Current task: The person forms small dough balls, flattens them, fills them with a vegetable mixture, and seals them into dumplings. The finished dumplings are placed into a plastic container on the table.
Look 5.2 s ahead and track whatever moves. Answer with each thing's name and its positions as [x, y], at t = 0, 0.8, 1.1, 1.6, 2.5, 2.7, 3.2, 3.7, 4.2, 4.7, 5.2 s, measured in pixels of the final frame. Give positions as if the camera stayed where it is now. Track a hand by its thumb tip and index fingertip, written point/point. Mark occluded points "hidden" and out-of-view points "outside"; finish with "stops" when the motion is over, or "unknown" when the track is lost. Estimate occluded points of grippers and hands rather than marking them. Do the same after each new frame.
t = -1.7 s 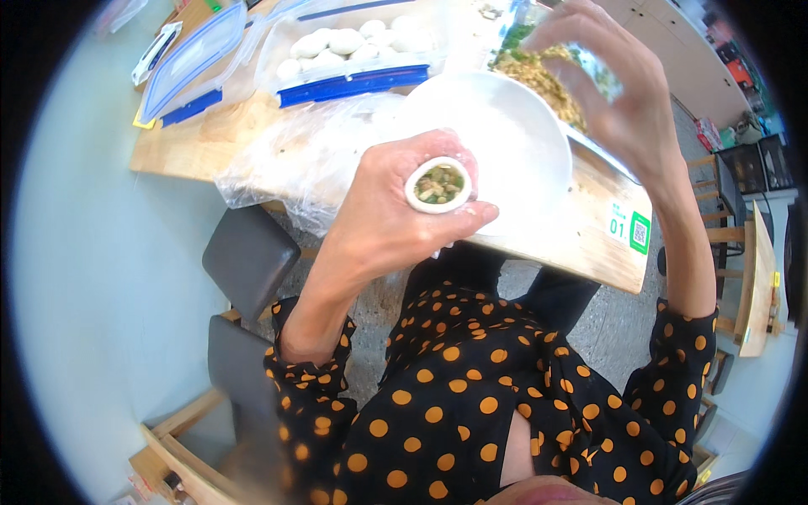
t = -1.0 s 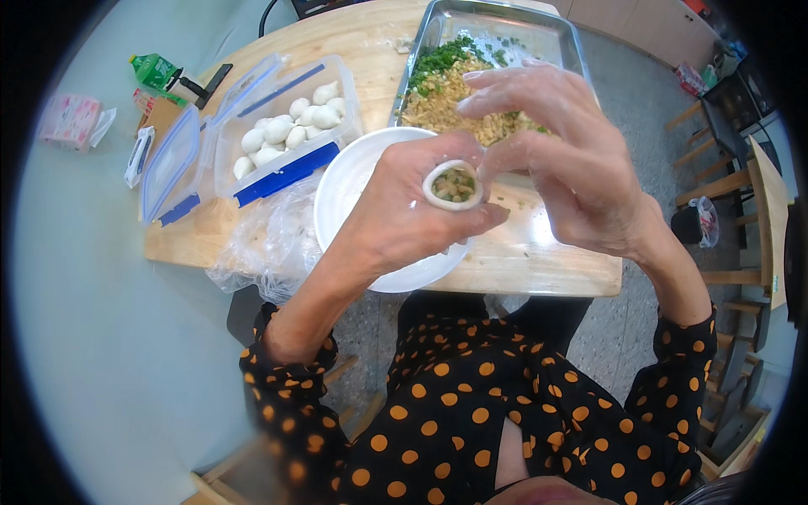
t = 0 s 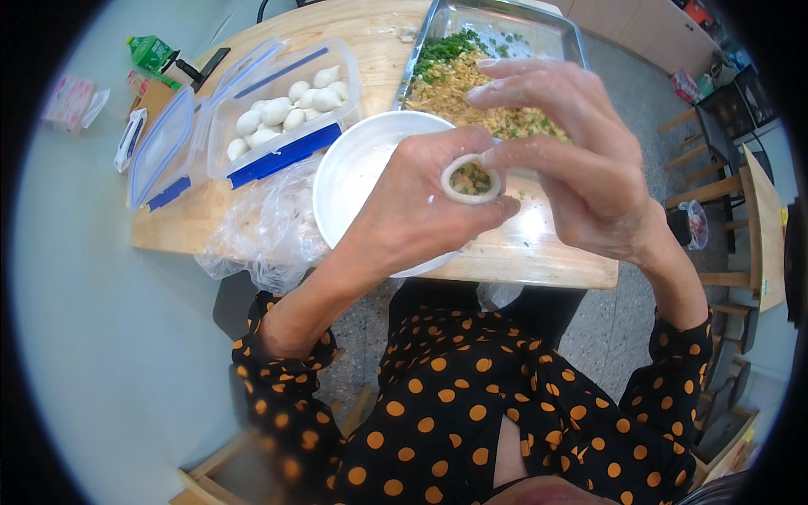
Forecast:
open dumpling with vegetable filling: [471, 179] [463, 178] [480, 176] [509, 174] [453, 106] [467, 87] [369, 170] [286, 259] [287, 263] [239, 277] [288, 299]
left hand: [512, 209]/[499, 184] [506, 202]/[498, 170] [525, 206]/[521, 182] [537, 208]/[533, 181] [519, 136]/[498, 112] [530, 116]/[510, 93] [444, 175]/[422, 149] [333, 230]/[325, 221] [330, 240]/[323, 233] [284, 263]/[267, 260] [339, 329]/[318, 286]
right hand: [530, 155]/[506, 160] [508, 180]/[478, 173] [507, 177]/[492, 167] [542, 163]/[555, 151] [538, 96]/[542, 94] [524, 103]/[527, 82] [419, 169]/[370, 156] [325, 242]/[292, 235] [316, 256]/[293, 244] [313, 300]/[294, 298] [321, 291]/[299, 284]

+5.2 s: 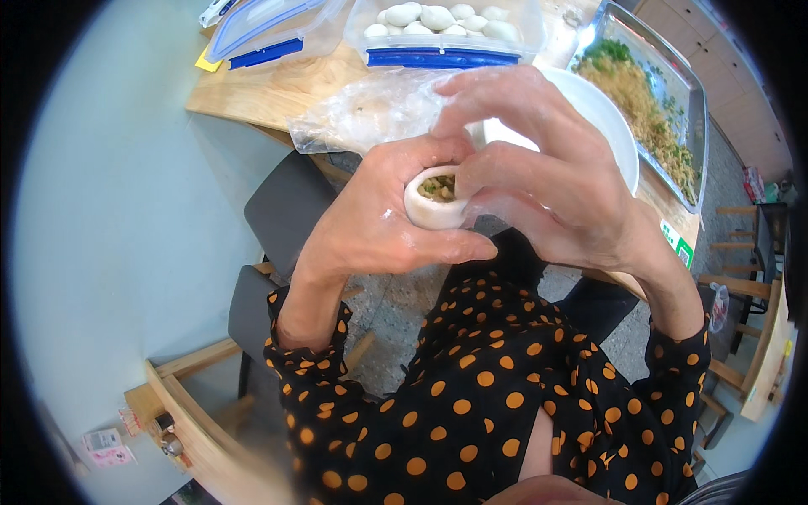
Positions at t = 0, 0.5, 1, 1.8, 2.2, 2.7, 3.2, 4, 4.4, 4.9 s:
open dumpling with vegetable filling: [438, 196] [462, 188] [466, 180] [472, 226] [469, 212] [461, 211] [462, 212] [627, 84] [668, 72] [703, 100]
left hand: [485, 253]/[480, 195] [506, 217]/[498, 181] [499, 198]/[495, 155] [506, 261]/[507, 216] [504, 254]/[500, 216] [503, 266]/[510, 169] [488, 291]/[517, 199] [637, 111]/[626, 104] [690, 112]/[678, 99] [726, 130]/[716, 124]
right hand: [485, 201]/[481, 181] [487, 204]/[486, 184] [482, 203]/[486, 186] [484, 207]/[484, 199] [492, 187]/[495, 177] [508, 200]/[501, 189] [513, 214]/[500, 205] [632, 125]/[639, 104] [709, 128]/[716, 104] [710, 135]/[695, 103]

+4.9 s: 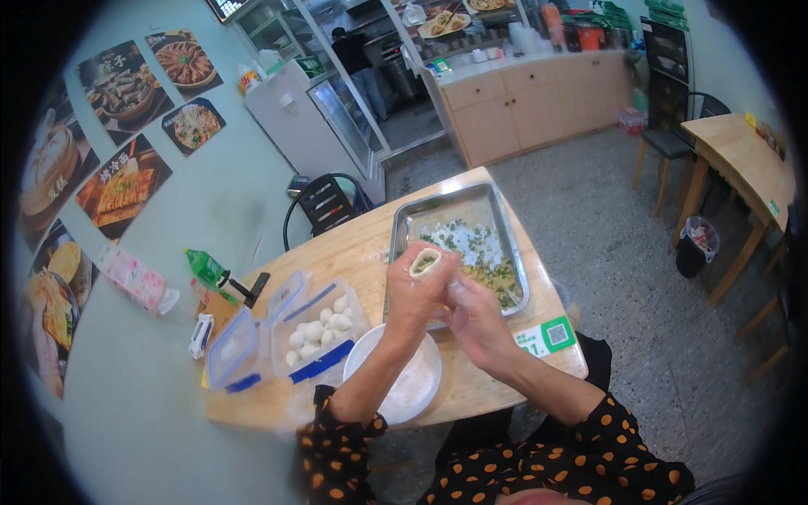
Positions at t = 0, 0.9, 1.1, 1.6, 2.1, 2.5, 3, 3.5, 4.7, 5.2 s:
open dumpling with vegetable filling: [425, 263] [465, 271] [465, 264] [459, 277] [458, 288] [472, 288] [469, 294] [463, 294] [452, 279] [467, 297]
left hand: [454, 255]/[448, 260] [453, 240]/[457, 227] [485, 273]/[487, 248] [493, 276]/[486, 276] [493, 286]/[486, 285] [456, 286]/[466, 243] [463, 280]/[470, 247] [498, 310]/[500, 291] [487, 274]/[487, 278] [503, 287]/[499, 293]
right hand: [449, 275]/[432, 264] [481, 279]/[462, 274] [488, 274]/[468, 272] [485, 284]/[462, 274] [481, 293]/[462, 280] [495, 283]/[470, 282] [492, 287]/[468, 288] [487, 297]/[466, 294] [480, 299]/[465, 285] [498, 302]/[475, 289]

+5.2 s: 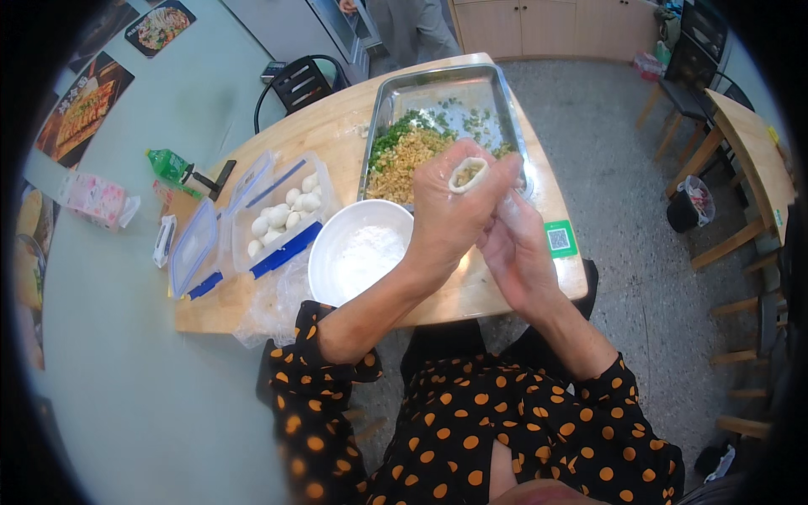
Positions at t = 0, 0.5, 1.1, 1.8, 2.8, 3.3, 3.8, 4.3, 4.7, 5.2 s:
open dumpling with vegetable filling: [467, 174] [493, 218] [472, 243] [465, 244] [471, 242] [469, 235] [476, 250] [483, 248] [491, 246] [495, 247]
left hand: [516, 167]/[508, 175] [529, 202]/[517, 204] [503, 225]/[502, 228] [493, 228]/[493, 237] [499, 223]/[499, 224] [500, 228]/[492, 237] [513, 262]/[503, 238] [511, 261]/[505, 234] [509, 253]/[509, 221] [513, 250]/[507, 224]
right hand: [506, 185]/[476, 168] [516, 217]/[487, 203] [498, 247]/[481, 232] [488, 246]/[469, 238] [494, 250]/[479, 232] [524, 235]/[516, 225] [496, 244]/[492, 237] [494, 249]/[494, 241] [497, 257]/[497, 245] [498, 246]/[497, 237]

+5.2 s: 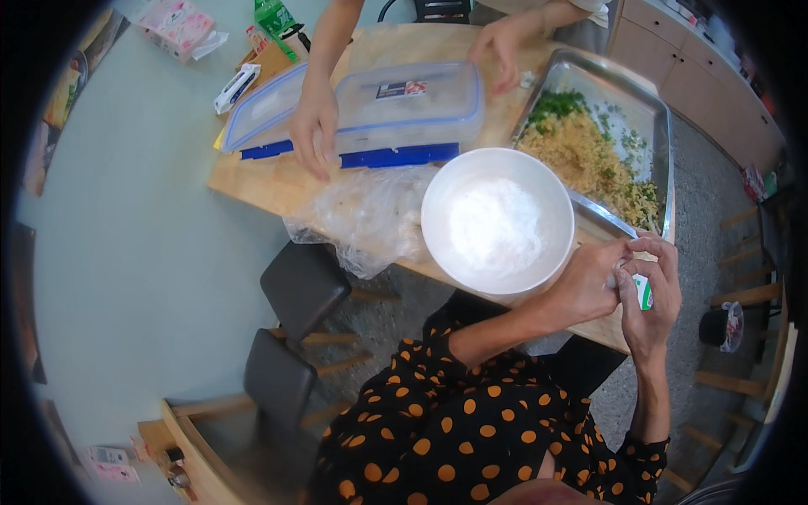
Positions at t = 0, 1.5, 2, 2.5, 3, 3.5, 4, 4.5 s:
open dumpling with vegetable filling: [616, 275] [609, 282] [608, 278] [619, 249] [621, 245] [612, 233] [610, 219] [357, 209]
left hand: [626, 287]/[634, 260] [623, 316]/[626, 280] [623, 316]/[622, 288] [651, 259]/[639, 254] [653, 256]/[640, 250] [654, 241]/[641, 244] [639, 234]/[628, 233] [397, 188]/[398, 194]
right hand: [623, 277]/[629, 270] [624, 297]/[628, 291] [631, 280]/[628, 270] [642, 270]/[645, 253] [633, 269]/[626, 241] [631, 272]/[605, 243] [602, 250]/[586, 233] [558, 246]/[546, 231]

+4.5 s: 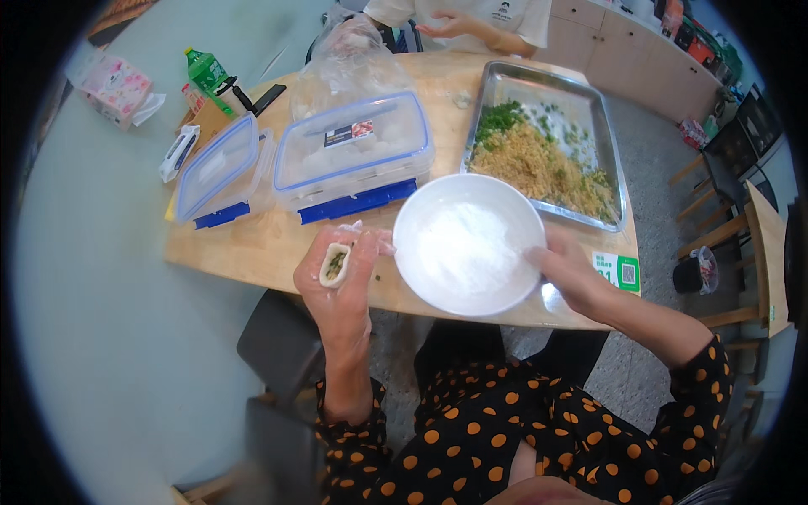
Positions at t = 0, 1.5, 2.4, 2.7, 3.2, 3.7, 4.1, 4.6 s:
open dumpling with vegetable filling: [335, 265] [318, 272] [384, 237] [363, 259] [395, 253] stops
white bowl of flour: [468, 244] [434, 84] stops
small white dough piece: hidden [486, 36] [486, 36] [486, 36] [476, 57] [483, 36] [507, 28] [492, 41]
left hand: [370, 237]/[372, 243] [347, 245]/[351, 252] [412, 211]/[413, 220] [393, 229]/[399, 239] [415, 232]/[423, 240] [413, 235]/[416, 246] stops
right hand: [529, 254]/[512, 242] [433, 90]/[424, 83] [420, 242]/[395, 241] [503, 131]/[491, 122] [478, 63]/[477, 50] [488, 43]/[482, 41] [511, 35]/[505, 31] [494, 52]/[490, 41]

